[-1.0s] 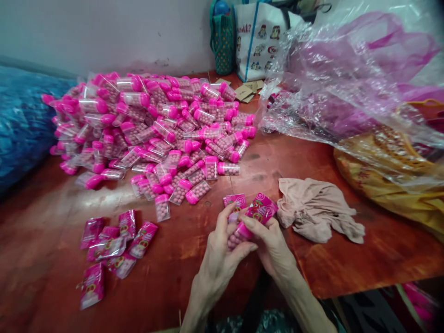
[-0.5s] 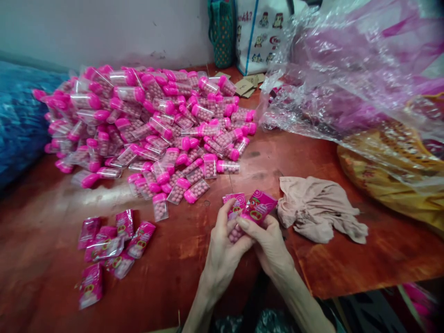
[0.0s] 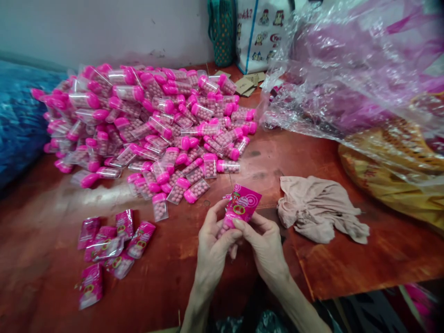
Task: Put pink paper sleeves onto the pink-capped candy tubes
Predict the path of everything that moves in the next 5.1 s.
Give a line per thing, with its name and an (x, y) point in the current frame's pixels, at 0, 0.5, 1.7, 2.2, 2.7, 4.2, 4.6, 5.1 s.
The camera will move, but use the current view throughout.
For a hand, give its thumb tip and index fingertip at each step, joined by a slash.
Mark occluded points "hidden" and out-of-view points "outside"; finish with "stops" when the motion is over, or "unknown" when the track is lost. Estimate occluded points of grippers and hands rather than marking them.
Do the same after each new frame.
pink-capped candy tube: (227, 228) (230, 240) (225, 232) (228, 243) (217, 229) (228, 226) stops
pink printed sleeve: (243, 203) (239, 207) (200, 204) (209, 208) (212, 196) (230, 199) stops
left hand: (241, 226)/(228, 202) (224, 218)/(229, 213) (211, 215)/(219, 211) (217, 230)/(231, 234) (210, 213)/(224, 219) (231, 219)/(233, 228) (229, 218)/(229, 226) (232, 218)/(234, 218)
right hand: (236, 222)/(233, 214) (231, 229)/(231, 217) (222, 244)/(214, 233) (223, 254)/(214, 237) (238, 232)/(230, 219) (242, 222)/(237, 230) (241, 224)/(234, 229) (244, 219)/(237, 207)

